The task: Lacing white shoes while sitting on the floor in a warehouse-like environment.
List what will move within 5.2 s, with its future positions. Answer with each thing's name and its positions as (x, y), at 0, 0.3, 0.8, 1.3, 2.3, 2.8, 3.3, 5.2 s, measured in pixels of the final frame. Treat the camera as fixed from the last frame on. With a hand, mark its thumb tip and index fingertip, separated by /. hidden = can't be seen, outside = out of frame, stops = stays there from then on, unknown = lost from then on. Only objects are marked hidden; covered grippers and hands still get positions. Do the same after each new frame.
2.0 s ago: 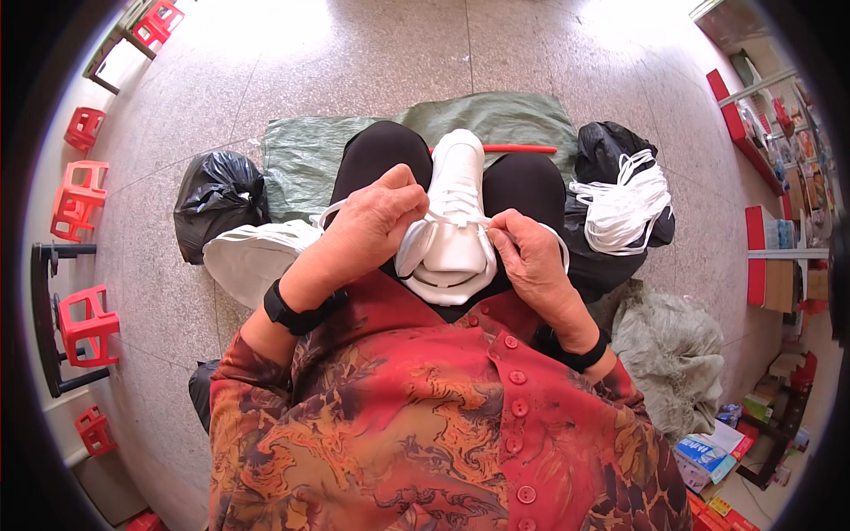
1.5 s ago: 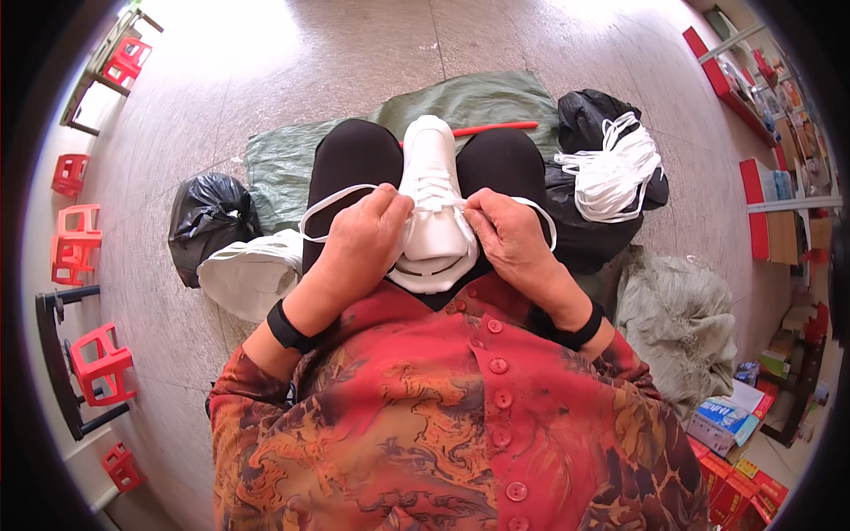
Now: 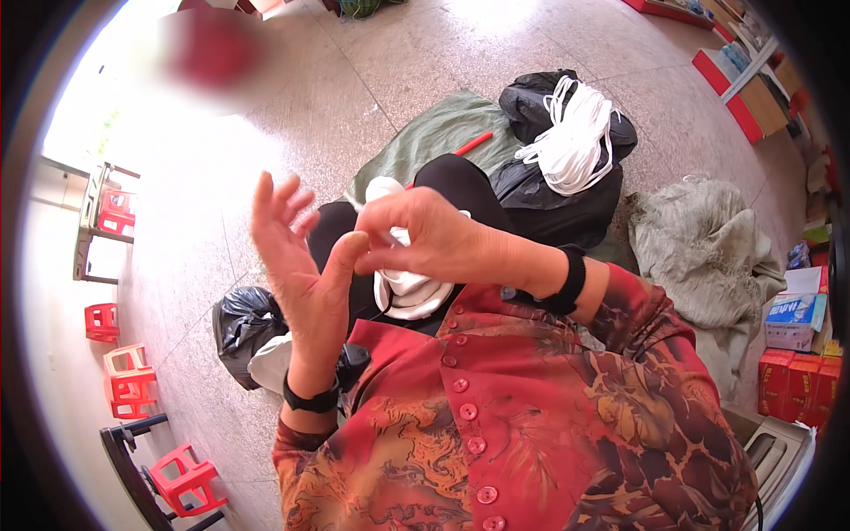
white shoelace: (398, 239) (410, 240) (419, 246) (419, 241) (405, 248) (401, 250) (400, 250) (392, 243)
left hand: (358, 230)/(313, 187) (347, 260)/(357, 292) (385, 244)/(384, 252) (209, 245)/(207, 264) (352, 288)/(347, 290) (367, 277)/(369, 272) (368, 280)/(375, 269) (357, 240)/(347, 211)
right hand: (366, 272)/(372, 263) (459, 182)/(468, 216) (682, 157)/(671, 170) (625, 124)/(621, 144) (433, 242)/(437, 242) (424, 244)/(432, 241) (428, 248)/(436, 245) (377, 267)/(379, 260)

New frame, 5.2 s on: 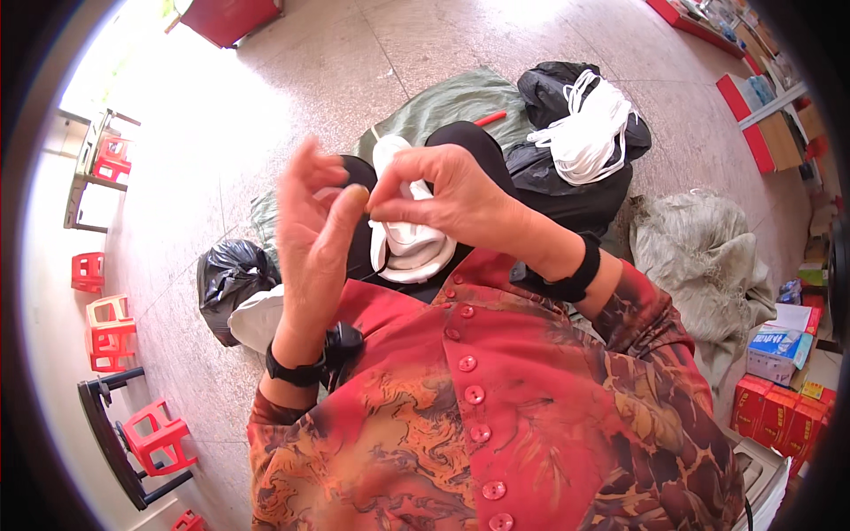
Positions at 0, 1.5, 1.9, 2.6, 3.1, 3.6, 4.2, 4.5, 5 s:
white shoe upper: (408, 228) (412, 213) (412, 216) (413, 221) (410, 211) stops
white shoelace: (402, 196) (428, 218) (426, 209) (414, 214) (424, 205) (407, 218) stops
left hand: (366, 187)/(359, 155) (382, 218)/(382, 213) (414, 201)/(408, 198) (436, 181)/(431, 181) (362, 194)/(361, 227) (277, 233)/(270, 253) (368, 243)/(373, 233) (365, 243)/(369, 234) (365, 241)/(365, 242)
right hand: (382, 221)/(385, 214) (578, 199)/(586, 230) (417, 265)/(408, 245) (392, 291)/(402, 289) (524, 95)/(519, 96) (453, 211)/(456, 211) (443, 215)/(442, 212) (435, 225)/(433, 222) (436, 224)/(442, 223)

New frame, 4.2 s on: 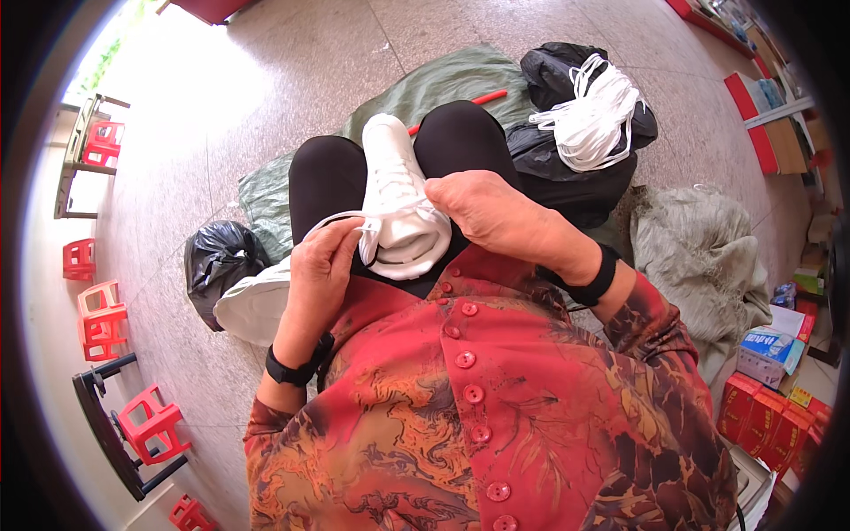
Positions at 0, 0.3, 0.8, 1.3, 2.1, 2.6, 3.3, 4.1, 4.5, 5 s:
white shoe upper: (401, 200) (398, 200) (396, 201) (401, 200) (397, 182) (398, 185) (392, 186) (398, 199) (402, 195) (410, 201)
white shoelace: (397, 207) (394, 210) (395, 208) (402, 210) (402, 186) (403, 196) (399, 193) (409, 225) (428, 228) (440, 232)
left hand: (358, 232)/(362, 221) (354, 232)/(358, 221) (354, 230)/(354, 231) (375, 237)/(368, 240) (384, 242)/(383, 236) (423, 224)/(419, 220) (434, 215)/(430, 215) (385, 206)/(374, 196) (381, 206)/(378, 205) (402, 175)/(395, 167)
right hand: (439, 202)/(438, 199) (430, 213)/(428, 209) (432, 212)/(438, 210) (431, 212)/(436, 209) (439, 207)/(439, 205) (456, 228)/(448, 199) (458, 240)/(442, 206) (431, 284)/(446, 284) (524, 219)/(533, 251) (501, 247)/(523, 250)

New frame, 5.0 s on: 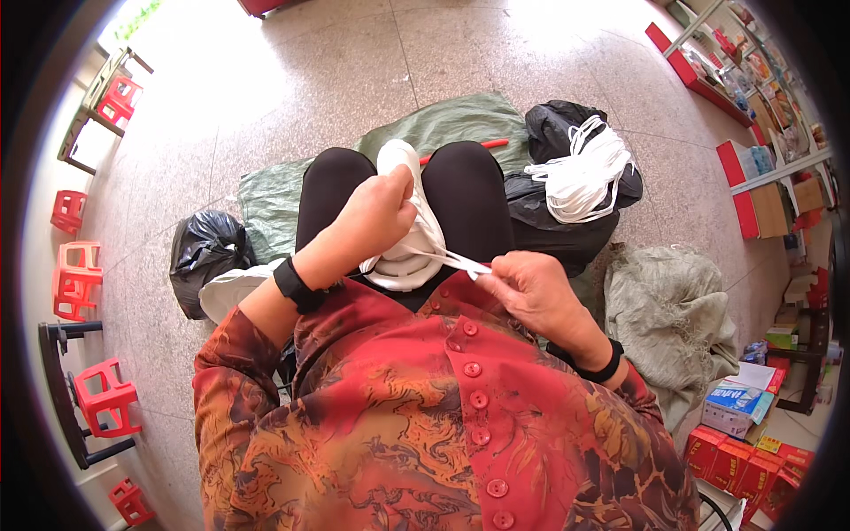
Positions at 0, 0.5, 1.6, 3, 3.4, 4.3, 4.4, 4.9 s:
white shoe upper: (412, 223) (403, 230) (394, 209) (387, 219) (387, 219) (401, 199) (422, 212) (431, 222)
white shoelace: (436, 254) (405, 262) (404, 238) (391, 215) (391, 215) (391, 215) hidden hidden
white shoe upper: (236, 291) (236, 291) (236, 291) (236, 291) (263, 300) (339, 230) (368, 228) (386, 227)
left hand: (407, 200)/(402, 191) (442, 217)/(435, 212) (414, 224)/(426, 237) (242, 212)/(242, 212) (242, 314)/(243, 320) (309, 263)/(312, 255) (326, 270)/(328, 257) (332, 270)/(327, 239)
right hand: (486, 276)/(505, 281) (393, 379)/(422, 362) (430, 288)/(441, 285) (495, 358)/(470, 342) unknown

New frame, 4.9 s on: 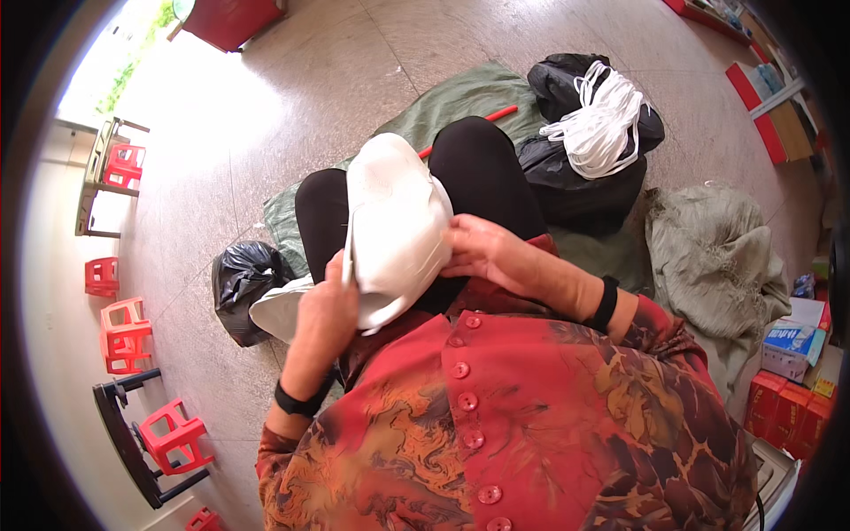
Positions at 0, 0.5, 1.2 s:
white shoe upper: (442, 212) (437, 274) (433, 281)
white shoe upper: (394, 228) (410, 212) (421, 218)
left hand: (356, 280)/(346, 251) (412, 248)/(388, 215) (370, 248)/(370, 235)
right hand: (443, 233)/(434, 240) (431, 236)/(444, 195) (552, 173)/(551, 168)

